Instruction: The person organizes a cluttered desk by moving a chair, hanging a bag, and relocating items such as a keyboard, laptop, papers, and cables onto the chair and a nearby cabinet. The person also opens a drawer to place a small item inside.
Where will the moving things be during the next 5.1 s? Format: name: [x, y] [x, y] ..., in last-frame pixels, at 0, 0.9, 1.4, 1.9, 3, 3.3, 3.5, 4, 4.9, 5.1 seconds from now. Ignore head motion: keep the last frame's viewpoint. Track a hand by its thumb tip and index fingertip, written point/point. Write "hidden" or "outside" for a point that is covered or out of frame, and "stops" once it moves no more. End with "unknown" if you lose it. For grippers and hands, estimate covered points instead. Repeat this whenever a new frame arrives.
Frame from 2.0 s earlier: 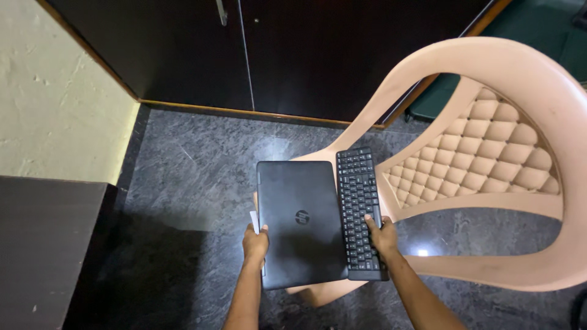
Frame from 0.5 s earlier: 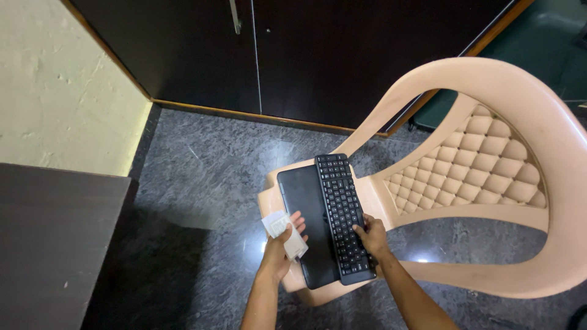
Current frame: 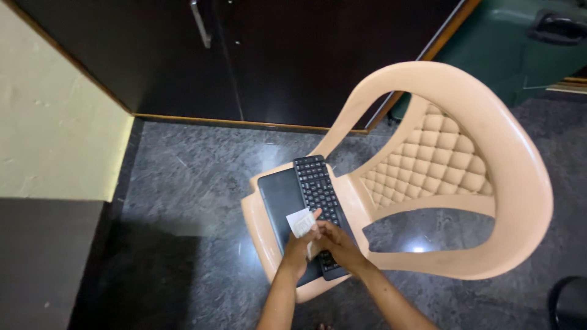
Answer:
white printed paper slip: [304, 226] [356, 206] [349, 217] stops
left hand: [317, 226]/[319, 210] [336, 229]/[333, 223] [314, 223]/[317, 219] [252, 273]/[256, 266] outside outside outside outside outside outside
right hand: [317, 233]/[310, 225] [366, 209]/[363, 199] [334, 213]/[328, 209] [267, 266]/[258, 265] outside outside outside outside outside outside

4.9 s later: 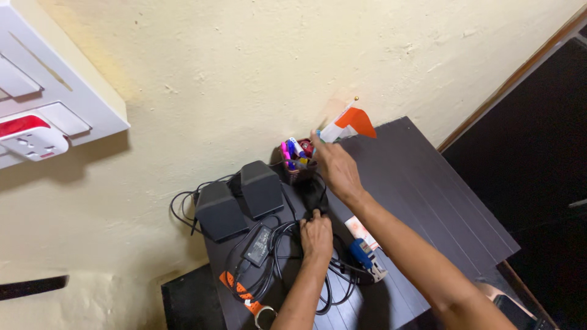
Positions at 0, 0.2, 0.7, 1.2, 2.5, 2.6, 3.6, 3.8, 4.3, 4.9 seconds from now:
orange floral paper packets: [360, 230] [360, 230] [360, 230] [360, 230] [416, 241] [422, 249] outside outside outside outside
small white glue bottle with green cap: hidden hidden [388, 245] [418, 227] [449, 251] [453, 270] outside outside hidden hidden
white paper scrap: hidden hidden hidden hidden [419, 233] [425, 245] [388, 299] stops
left hand: [322, 224]/[323, 225] [321, 223]/[321, 223] [320, 222]/[322, 221] [321, 224]/[323, 223] [353, 234]/[350, 224] [387, 241]/[380, 233] outside outside outside outside
right hand: [316, 159]/[314, 132] [312, 174]/[308, 145] [381, 235]/[389, 214] [415, 230]/[422, 224] [425, 247]/[428, 245] [434, 264]/[436, 261] outside/[418, 315] outside outside outside

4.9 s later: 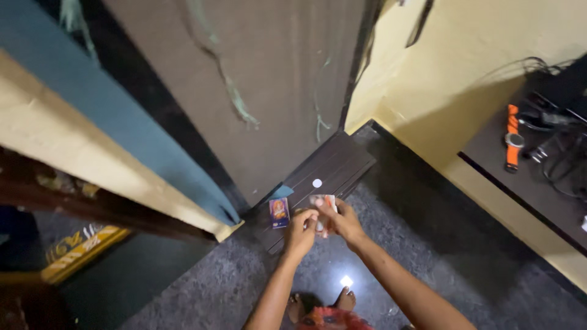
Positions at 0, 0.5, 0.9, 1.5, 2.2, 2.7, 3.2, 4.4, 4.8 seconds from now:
orange floral paper packets: [325, 209] [286, 235] [279, 240] [277, 236] [285, 241] [323, 210] [321, 210] [317, 205] [317, 205]
small white glue bottle with green cap: hidden hidden [294, 219] [309, 225] [302, 198] [302, 198] [302, 198] hidden hidden
left hand: [315, 216]/[316, 213] [277, 237]/[264, 227] [273, 244]/[269, 239] [268, 242]/[258, 231] [275, 242]/[274, 230] [314, 207]/[312, 203] [311, 213]/[310, 208] [522, 213]/[525, 213] outside
right hand: [324, 203]/[321, 202] [287, 226]/[289, 228] [290, 223]/[288, 225] [311, 223]/[311, 215] [313, 219]/[311, 208] [339, 205]/[334, 205] [335, 218]/[335, 204] [521, 215]/[517, 209] outside

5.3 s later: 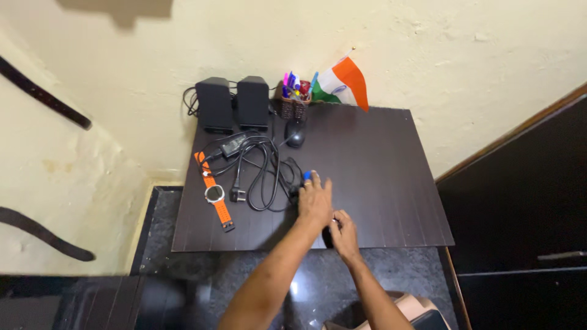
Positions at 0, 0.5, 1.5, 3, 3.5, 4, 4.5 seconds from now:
white bottle with blue cap: [311, 182] [316, 193] [122, 259] outside outside outside outside
white paper scrap: [319, 214] [334, 212] [174, 282] outside outside outside outside
left hand: [331, 210]/[325, 178] [312, 188]/[312, 185] [107, 274]/[110, 253] outside outside outside outside
right hand: [331, 223]/[328, 217] [341, 215]/[333, 213] [187, 274]/[183, 272] outside outside outside outside

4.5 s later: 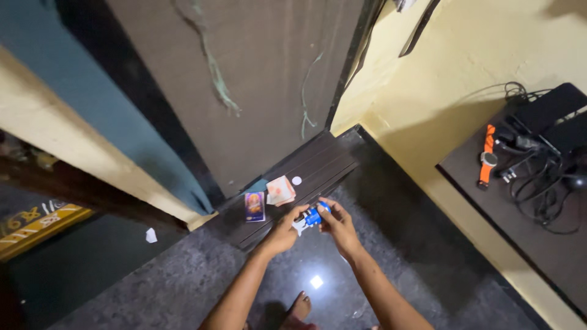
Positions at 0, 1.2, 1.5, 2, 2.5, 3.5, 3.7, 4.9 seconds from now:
white bottle with blue cap: [311, 217] [293, 159] [292, 157] [289, 163] stops
watch with orange strap: [489, 159] [489, 159] [489, 159] [489, 159] [489, 159] [470, 159] [457, 163] [319, 168]
left hand: [297, 226]/[308, 205] [288, 161]/[295, 149] [289, 163]/[294, 148] [362, 153]/[364, 150] [438, 175]/[444, 164] [456, 165]/[461, 146] [445, 165]/[455, 150] [316, 160]/[318, 151]
right hand: [321, 209]/[318, 200] [313, 175]/[313, 164] [313, 175]/[315, 162] [364, 162]/[363, 156] [438, 180]/[438, 175] [458, 160]/[474, 152] [456, 164]/[462, 157] [321, 168]/[320, 164]

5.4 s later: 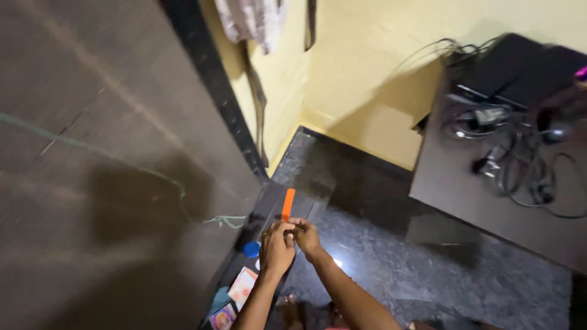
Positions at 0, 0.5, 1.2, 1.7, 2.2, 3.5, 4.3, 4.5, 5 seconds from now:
black laptop charger with cable: [515, 156] [515, 156] [502, 159] [504, 158] [506, 184] [473, 198] [424, 202] [394, 213] [319, 232]
left hand: [290, 237]/[291, 227] [411, 196]/[415, 194] [491, 159]/[479, 125] [486, 153]/[470, 116] [486, 184]/[459, 157] [464, 198]/[441, 167] [421, 206]/[391, 179] [394, 218]/[369, 195] [319, 237]/[292, 217]
right hand: [293, 230]/[287, 221] [406, 198]/[404, 188] [528, 191]/[547, 184] [528, 192]/[543, 183] [552, 199]/[567, 192] [497, 211]/[491, 206] [434, 209]/[435, 200] [398, 221]/[397, 215] [331, 232]/[333, 226]

